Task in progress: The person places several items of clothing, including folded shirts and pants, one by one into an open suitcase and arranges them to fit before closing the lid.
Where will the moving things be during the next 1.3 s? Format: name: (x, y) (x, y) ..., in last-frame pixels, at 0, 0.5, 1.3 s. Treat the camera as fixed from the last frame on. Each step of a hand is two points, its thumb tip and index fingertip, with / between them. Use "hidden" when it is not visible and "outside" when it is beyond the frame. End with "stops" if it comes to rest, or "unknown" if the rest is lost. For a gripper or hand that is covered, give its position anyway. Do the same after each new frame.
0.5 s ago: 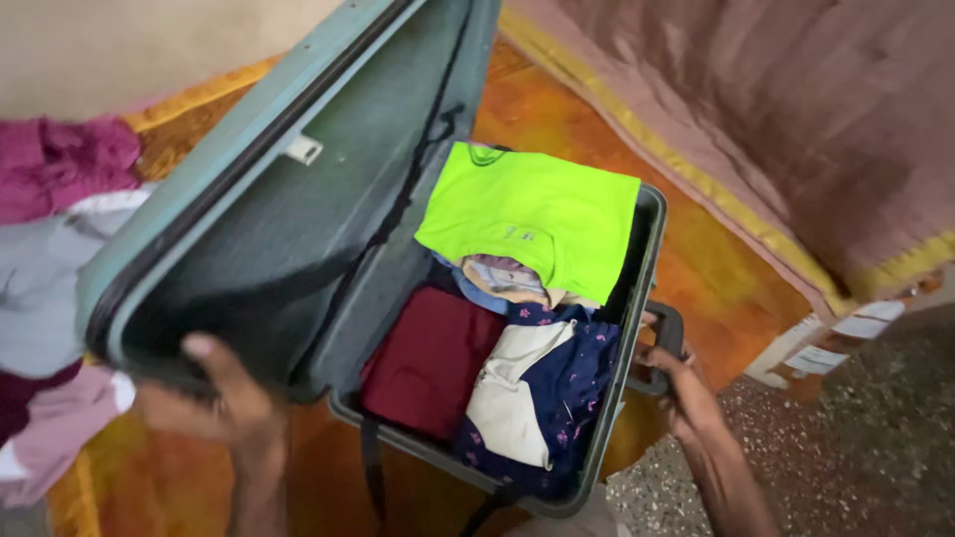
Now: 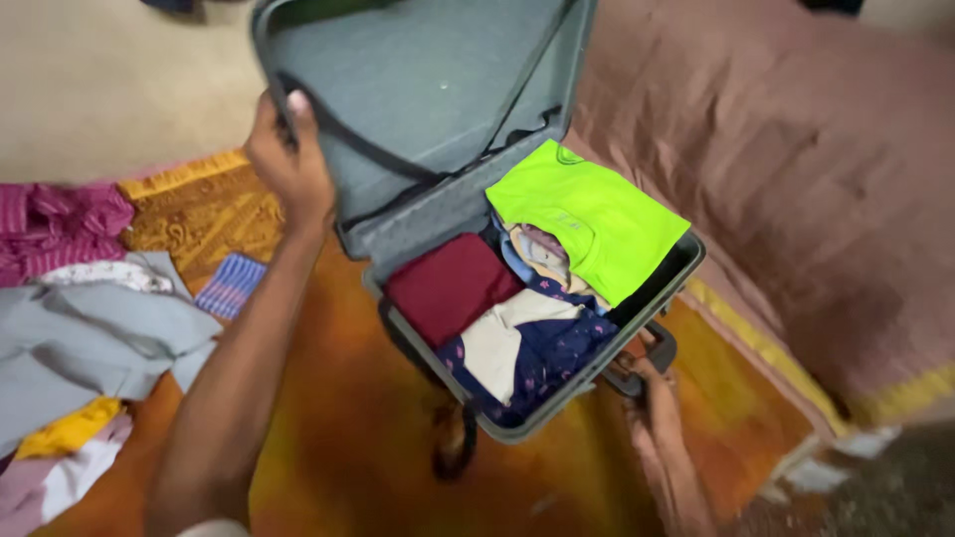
gray hard-shell suitcase with folded clothes: (477, 227) (440, 92) (437, 98)
left hand: (295, 88)/(303, 92) outside (326, 64)/(304, 19)
right hand: (632, 360)/(635, 334) (531, 180)/(542, 158) (504, 184)/(515, 173)

